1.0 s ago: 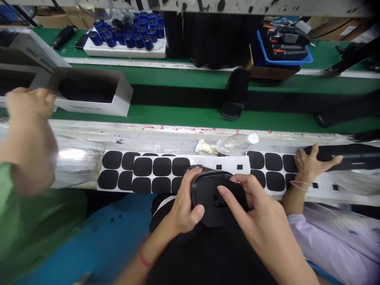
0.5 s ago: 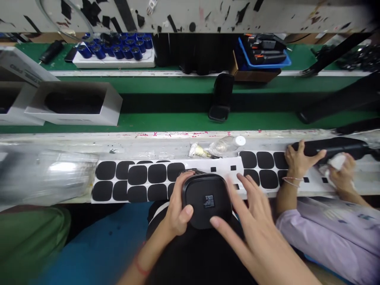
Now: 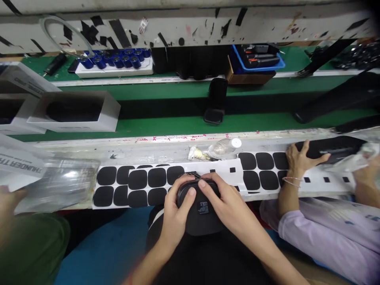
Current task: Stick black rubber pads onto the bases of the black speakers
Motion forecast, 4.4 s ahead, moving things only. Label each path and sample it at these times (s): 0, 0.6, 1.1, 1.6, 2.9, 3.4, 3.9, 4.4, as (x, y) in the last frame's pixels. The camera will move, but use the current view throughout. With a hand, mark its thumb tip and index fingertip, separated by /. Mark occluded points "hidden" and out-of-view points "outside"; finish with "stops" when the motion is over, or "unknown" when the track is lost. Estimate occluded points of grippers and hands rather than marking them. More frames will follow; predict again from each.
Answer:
black speaker with carry handle: (201, 207) (201, 204) (201, 201) (201, 201) (190, 179) (215, 162) (192, 169) (159, 154)
left hand: (193, 189)/(195, 180) (191, 188)/(191, 175) (197, 200)/(188, 175) (197, 189)/(192, 174) (162, 189)/(179, 169) unknown
right hand: (200, 181)/(198, 178) (213, 229)/(215, 173) (216, 191)/(209, 173) (213, 192)/(208, 174) (350, 174)/(368, 147) (304, 170)/(326, 142) (336, 167)/(319, 142) (326, 170)/(287, 153)

